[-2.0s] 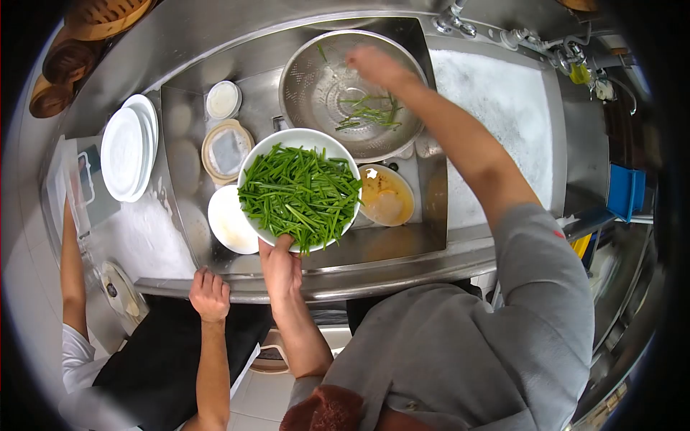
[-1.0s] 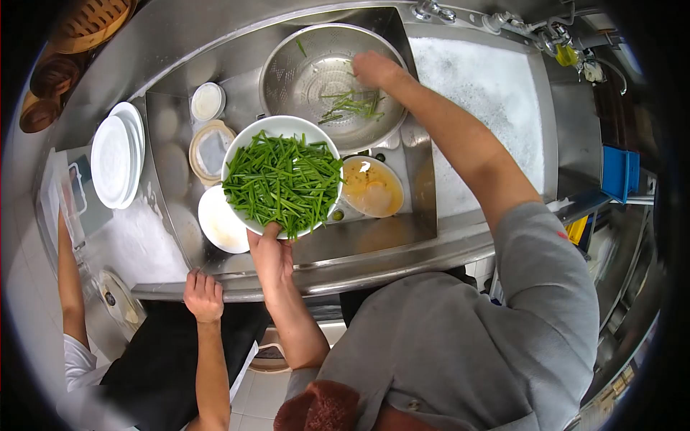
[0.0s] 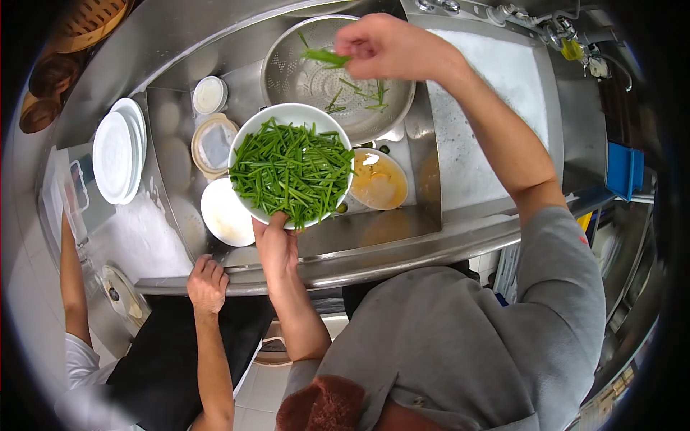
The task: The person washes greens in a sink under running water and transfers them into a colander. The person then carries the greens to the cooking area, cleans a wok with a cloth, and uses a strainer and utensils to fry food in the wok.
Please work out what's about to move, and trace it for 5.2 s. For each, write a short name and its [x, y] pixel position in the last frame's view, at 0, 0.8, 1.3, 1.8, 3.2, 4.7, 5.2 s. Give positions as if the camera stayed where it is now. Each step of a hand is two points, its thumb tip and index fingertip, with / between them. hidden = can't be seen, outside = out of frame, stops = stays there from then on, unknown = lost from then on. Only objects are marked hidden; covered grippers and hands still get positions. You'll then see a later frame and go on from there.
white bowl: [290, 165] [284, 167] [285, 167] [287, 165] [292, 162] [308, 154] [264, 195]
cut green vegetables: [291, 171] [285, 173] [286, 174] [289, 171] [292, 169] [307, 163] [266, 202]
left hand: [286, 212]/[264, 190] [284, 213]/[263, 193] [285, 215]/[264, 196] [286, 212]/[266, 193] [289, 211]/[268, 188] [301, 207]/[283, 176] [274, 247]/[254, 221]
right hand: [352, 76]/[350, 70] [377, 89]/[376, 81] [352, 74]/[352, 67] [356, 94]/[354, 88] [373, 59]/[367, 55] [374, 71]/[350, 65] [428, 44]/[422, 32]

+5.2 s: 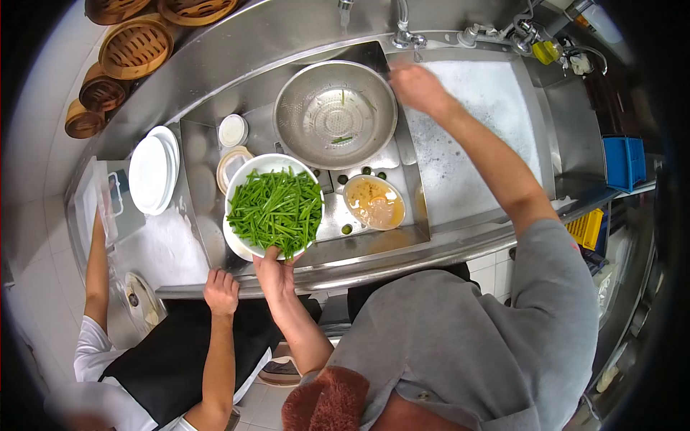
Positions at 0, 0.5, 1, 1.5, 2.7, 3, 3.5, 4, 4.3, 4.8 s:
white bowl: [274, 206] [269, 221] [266, 215] [260, 230] [253, 234] [249, 239] [253, 232] [265, 219] stops
metal colander: [335, 114] [335, 113] [331, 117] [339, 106] [306, 102] [284, 92] [335, 101] [351, 100] [347, 98] [331, 88]
cut green vegetables: [275, 211] [270, 226] [268, 221] [262, 235] [255, 238] [251, 243] [255, 237] [267, 224] stops
left hand: [280, 246]/[265, 227] [278, 260]/[262, 242] [272, 258]/[258, 237] [267, 271]/[252, 251] [265, 277]/[248, 255] [264, 280]/[246, 260] [264, 273]/[248, 253] [270, 260]/[257, 241] stops
right hand: [398, 78]/[393, 69] [355, 93]/[358, 78] [379, 126]/[383, 121] [387, 91]/[387, 74] [361, 76]/[354, 60] [349, 93]/[339, 95] [394, 108]/[399, 100] [390, 72]/[392, 58] [398, 71]/[403, 58] [380, 83]/[375, 70]

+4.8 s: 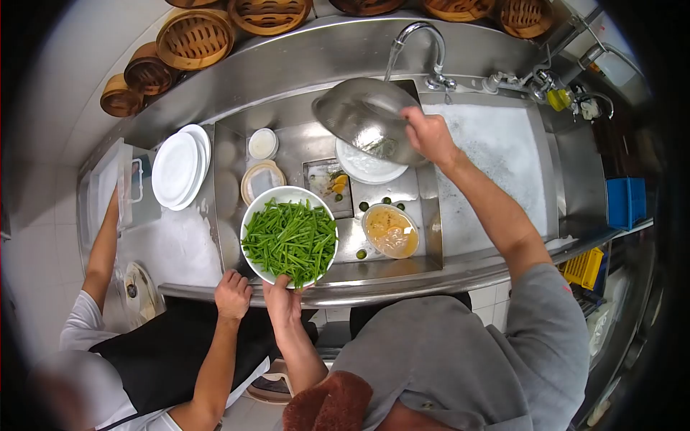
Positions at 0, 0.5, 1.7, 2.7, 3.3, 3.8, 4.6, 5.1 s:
white bowl: [289, 236] [282, 242] [288, 237] [289, 226] [357, 149] [358, 108] [334, 129] [349, 125]
metal colander: [370, 121] [343, 89] [379, 111] [361, 129] [361, 167] [367, 160] [374, 146] [374, 146]
cut green vegetables: [290, 241] [284, 246] [289, 241] [290, 232] [386, 180] [391, 174] [380, 164] [380, 164]
left hand: [288, 276]/[276, 256] [287, 282]/[271, 261] [288, 276]/[276, 256] [288, 264]/[274, 243] [319, 178]/[331, 137] [310, 142]/[326, 95] [326, 160]/[315, 136] [331, 159]/[318, 137]
right hand: [414, 122]/[411, 110] [409, 120]/[407, 119] [430, 114]/[432, 103] [428, 131]/[428, 128] [419, 176]/[419, 168] [423, 178]/[424, 169] [414, 159]/[422, 148] [326, 144]/[327, 144]

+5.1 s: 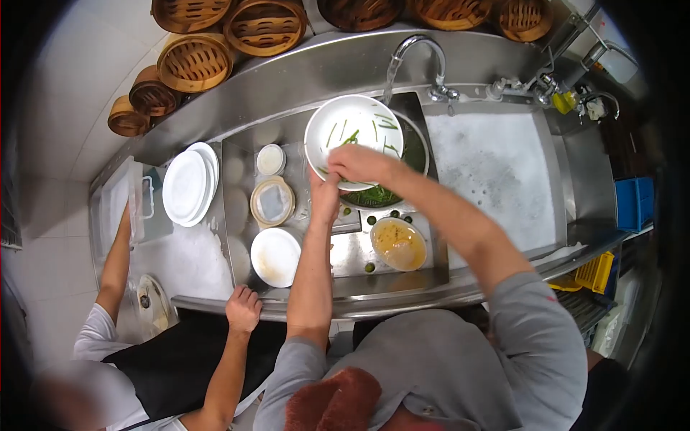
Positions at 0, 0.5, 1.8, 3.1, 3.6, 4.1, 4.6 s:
white bowl: [354, 141] [348, 137] [340, 132] [331, 138] [283, 156] [297, 158] [295, 163]
metal colander: [384, 162] [384, 162] [384, 162] [384, 162] [384, 162] [373, 164] [379, 133]
cut green vegetables: [376, 194] [376, 194] [376, 194] [376, 194] [376, 194] [370, 166] [378, 129]
left hand: [336, 175]/[323, 154] [326, 162]/[314, 146] [317, 161]/[298, 141] [308, 167]/[290, 147] [287, 179]/[275, 169] [296, 175]/[292, 169] [329, 170]/[349, 166]
right hand: [330, 161]/[332, 161] [329, 158]/[327, 149] [368, 150]/[356, 144] [402, 189]/[402, 190] [395, 154]/[394, 154] [399, 204]/[398, 194] [418, 171]/[416, 162]

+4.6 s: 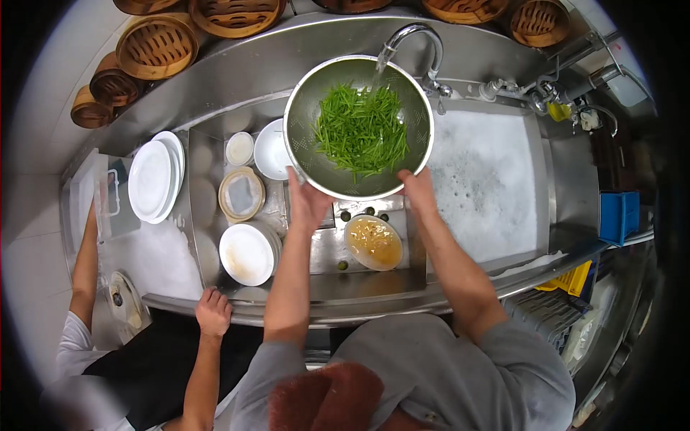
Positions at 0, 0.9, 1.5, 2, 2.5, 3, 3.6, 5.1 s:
metal colander: [359, 127] [345, 122] [354, 123] [346, 130] [343, 132] [338, 129] [333, 132] [329, 136]
cut green vegetables: [360, 129] [341, 133] [346, 134] [341, 140] [334, 147] [340, 142] [330, 144] [325, 150]
left hand: [301, 167]/[324, 162] [342, 191]/[329, 172] [347, 190]/[336, 169] [338, 194]/[326, 175] [339, 196]/[327, 177] [339, 194]/[325, 175] [332, 199]/[318, 178] [332, 204]/[313, 181]
right hand: [400, 172]/[398, 161] [363, 102]/[361, 95] [363, 130]/[349, 107] [362, 132]/[340, 105] [338, 176]/[325, 157] [369, 121]/[354, 106] [365, 170]/[343, 161] [367, 158]/[347, 146]

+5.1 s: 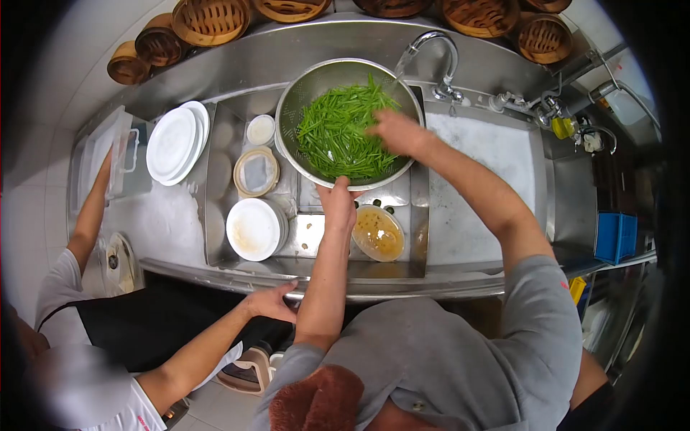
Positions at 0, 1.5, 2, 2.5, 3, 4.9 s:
metal colander: [349, 124] [351, 122] [359, 146] [308, 185] [301, 193] hidden
cut green vegetables: [346, 131] [352, 130] [365, 156] [315, 194] [311, 200] hidden
left hand: [347, 179]/[332, 158] [351, 181]/[334, 161] [345, 197]/[350, 186] [300, 244]/[300, 226] [284, 254]/[292, 244] unknown
right hand: [383, 144]/[366, 131] [391, 124]/[388, 124] [444, 85]/[442, 84] [405, 96]/[396, 96] [436, 96]/[441, 100] unknown

